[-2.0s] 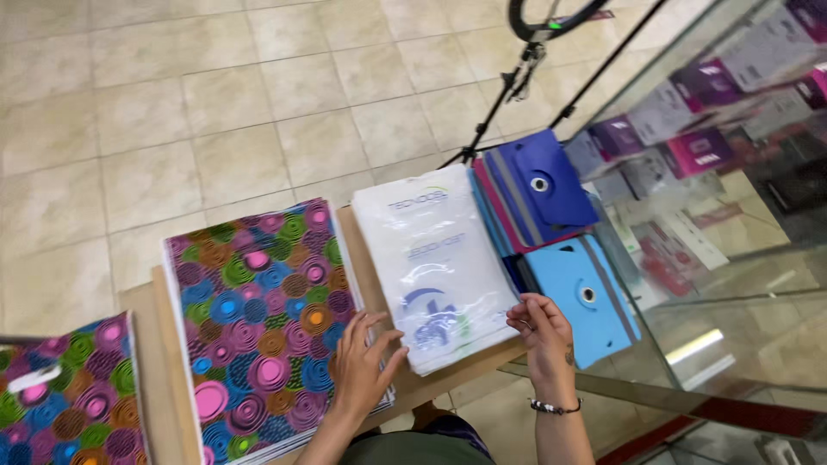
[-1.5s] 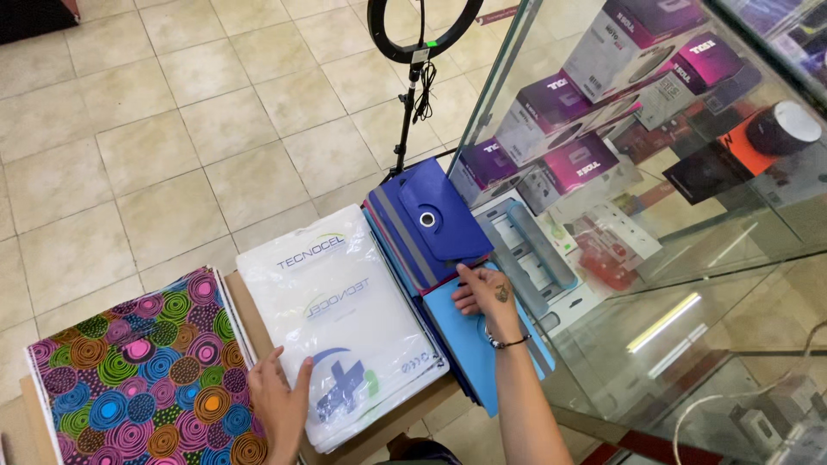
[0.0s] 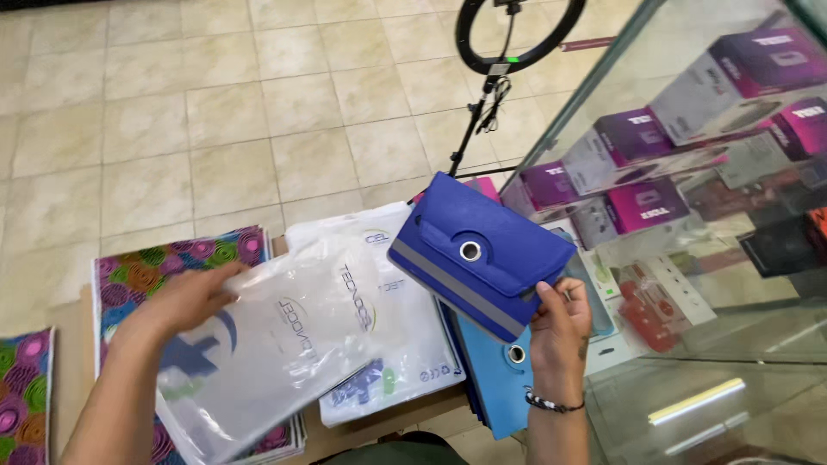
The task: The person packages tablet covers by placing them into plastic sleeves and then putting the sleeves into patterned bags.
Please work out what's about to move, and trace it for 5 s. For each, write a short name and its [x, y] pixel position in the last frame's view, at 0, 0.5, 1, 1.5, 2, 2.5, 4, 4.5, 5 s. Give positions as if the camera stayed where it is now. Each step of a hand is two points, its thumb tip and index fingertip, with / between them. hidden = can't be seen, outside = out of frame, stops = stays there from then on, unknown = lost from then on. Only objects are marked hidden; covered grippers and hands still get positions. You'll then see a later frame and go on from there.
dark blue tablet cover: [477, 256] [442, 309] [436, 344] [408, 398] [386, 365] [318, 352] [288, 361] [279, 380] [265, 392]
clear Tecnocel plastic sleeve: [278, 346] [252, 355] [244, 353] [244, 311] [241, 306] [269, 337] [350, 357] [294, 348] [266, 387]
left hand: [237, 297]/[252, 279] [324, 321]/[320, 298] [311, 383]/[317, 375] [304, 384]/[291, 348] [354, 436]/[345, 358] outside/[358, 378] [270, 347]/[271, 320] [264, 379]/[274, 353] [193, 433]/[214, 344]
right hand: [537, 286]/[556, 295] [509, 327]/[523, 328] [514, 336]/[522, 326] [479, 350]/[482, 333] [470, 360]/[487, 366] [376, 389]/[372, 359] [418, 379]/[432, 399] [376, 362]/[382, 363] [308, 345]/[330, 351]

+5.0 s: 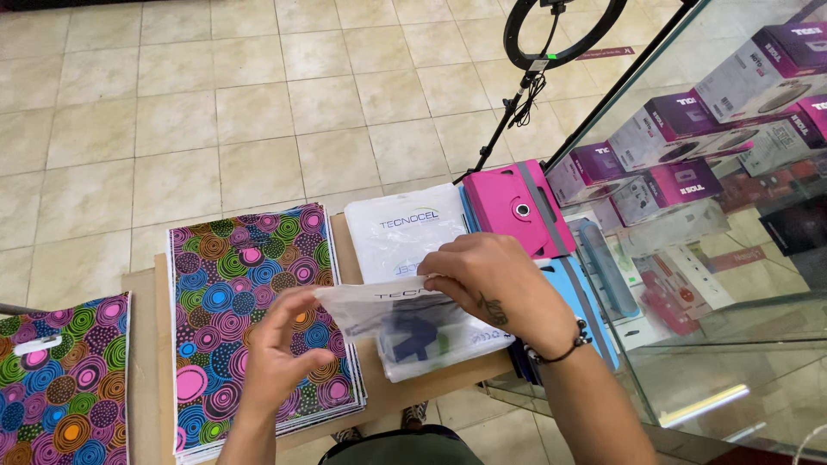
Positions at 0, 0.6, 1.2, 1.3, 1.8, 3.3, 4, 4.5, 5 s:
clear Tecnocel plastic sleeve: [394, 307] [408, 298] [411, 296] [410, 296] [406, 296] [410, 305] [414, 300] [429, 294] [435, 293]
left hand: [318, 354]/[318, 289] [364, 306]/[360, 296] [365, 306]/[360, 305] [365, 307]/[361, 302] [372, 308]/[353, 280] [385, 313]/[379, 297] [393, 305]/[397, 291] [416, 297]/[418, 283] [435, 299]/[436, 288]
right hand: [423, 277]/[438, 285] [398, 291]/[405, 298] [398, 289]/[388, 287] [391, 294]/[391, 296] [389, 296]/[393, 300] [426, 295]/[406, 281] [442, 291]/[424, 268] [448, 296]/[436, 266] [455, 291]/[451, 258]

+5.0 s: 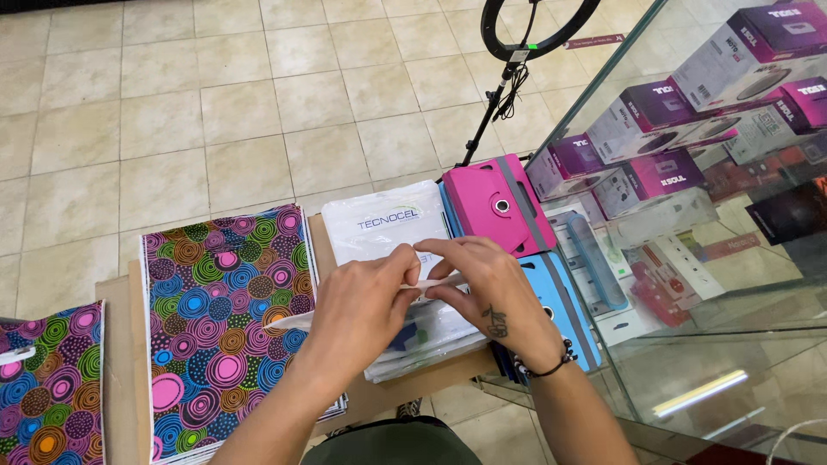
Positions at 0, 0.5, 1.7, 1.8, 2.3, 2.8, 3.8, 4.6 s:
dark blue tablet cover: hidden hidden [405, 298] [403, 298] [405, 302] [408, 306] [388, 330] [481, 293]
clear Tecnocel plastic sleeve: [407, 292] [376, 304] [399, 282] [397, 284] [411, 302] [392, 302] [383, 297] [489, 242]
left hand: [407, 297]/[407, 286] [426, 288]/[425, 280] [380, 302]/[385, 263] [344, 300]/[338, 272] [341, 298]/[340, 296] [318, 302]/[299, 263] [358, 305]/[354, 329] [301, 333]/[296, 324]
right hand: [428, 289]/[422, 255] [439, 279]/[434, 258] [458, 264]/[470, 235] [465, 260]/[476, 238] [363, 301]/[368, 298] [448, 323]/[468, 221] [419, 308]/[400, 290] [510, 292]/[517, 286]

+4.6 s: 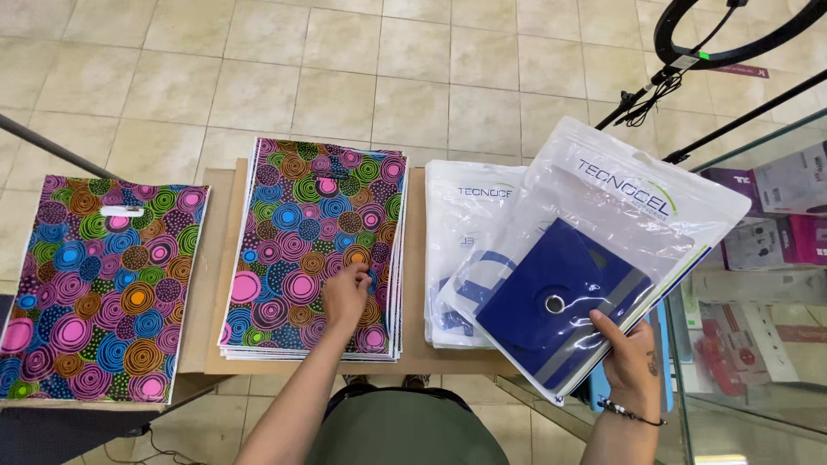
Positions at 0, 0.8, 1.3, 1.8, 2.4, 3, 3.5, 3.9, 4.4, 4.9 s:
dark blue tablet cover: [561, 304] [596, 305] [581, 310] [495, 286] [452, 266] [458, 267] [457, 264] [453, 246] [436, 198] hidden
clear Tecnocel plastic sleeve: [588, 256] [632, 249] [623, 259] [513, 247] [490, 249] [500, 250] [507, 241] [506, 207] [472, 133] hidden
colorful circle-patterned bag: [317, 245] [322, 239] [306, 240] [299, 244] [310, 281] [326, 296] [344, 294] [355, 295] [363, 268] [255, 264]
left hand: [368, 280]/[364, 270] [290, 296]/[322, 282] [407, 284]/[399, 275] [391, 310]/[384, 284] [402, 341]/[408, 301] [447, 339]/[444, 295] [406, 210]/[402, 169] [394, 213]/[352, 193] [330, 193]/[320, 180] [195, 248]/[163, 240]
right hand: [595, 313]/[602, 310] [630, 323]/[642, 317] [615, 327]/[624, 317] [522, 279]/[534, 276] [471, 278]/[485, 282] [456, 297]/[466, 302] [453, 310]/[460, 304] [437, 326]/[487, 337] [475, 256]/[495, 219] [462, 225]/[488, 181]

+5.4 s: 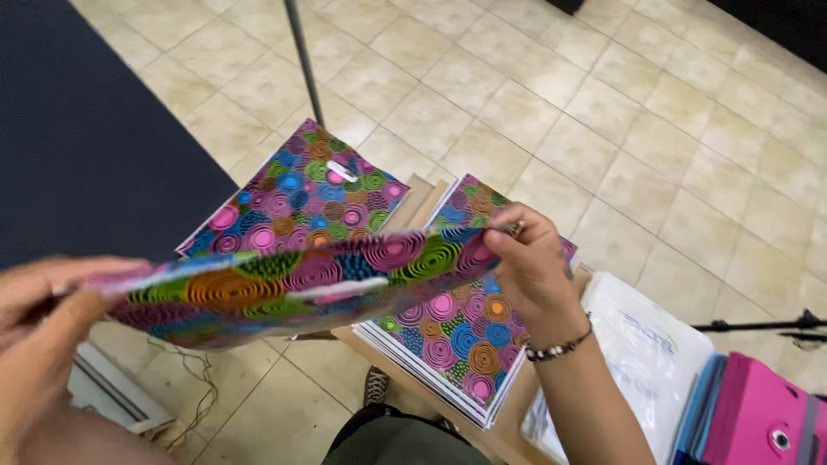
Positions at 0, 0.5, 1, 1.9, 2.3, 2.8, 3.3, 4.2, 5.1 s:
colorful circle-patterned bag: [304, 287] [248, 219] [284, 214] [428, 278] stops
clear Tecnocel plastic sleeve: [633, 368] [633, 368] [633, 368] [633, 368] [633, 368] [602, 374] [613, 382] [594, 385] [570, 336]
left hand: [132, 281]/[152, 259] [277, 119]/[275, 121] [313, 294]/[275, 264] [496, 351]/[500, 315] outside/[594, 453] outside outside [570, 393]/[555, 397] [645, 447]/[638, 420]
right hand: [482, 239]/[486, 234] [346, 255]/[353, 251] [382, 219]/[389, 215] [639, 411]/[635, 407] outside outside outside outside outside

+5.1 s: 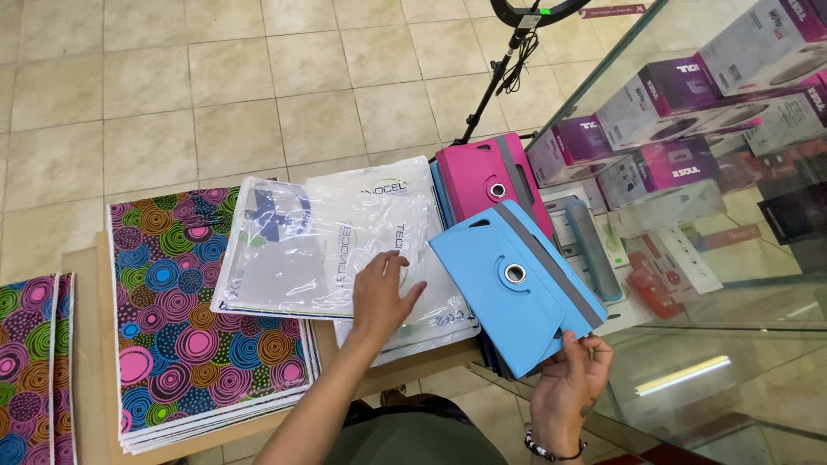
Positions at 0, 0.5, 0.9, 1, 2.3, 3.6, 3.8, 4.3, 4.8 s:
light blue tablet cover: [516, 284] [515, 292] [511, 287] [509, 291] [398, 240] [371, 285] [381, 292] [389, 290] hidden
clear Tecnocel plastic sleeve: [323, 252] [322, 252] [318, 249] [330, 251] [439, 264] [392, 239] [370, 265] [387, 271] [385, 276]
left hand: [421, 283]/[406, 267] [423, 289]/[407, 259] [396, 293]/[405, 277] [400, 298]/[399, 280] [468, 398]/[496, 373] [337, 300]/[313, 259] [209, 334]/[218, 252] [352, 277]/[341, 267] [357, 296]/[341, 275]
right hand: [574, 334]/[586, 347] [574, 339]/[586, 351] [576, 328]/[589, 339] [580, 322]/[598, 329] [448, 290]/[445, 270] [479, 241]/[486, 233] [437, 253]/[434, 250] [421, 261]/[421, 253] [366, 290]/[373, 286]

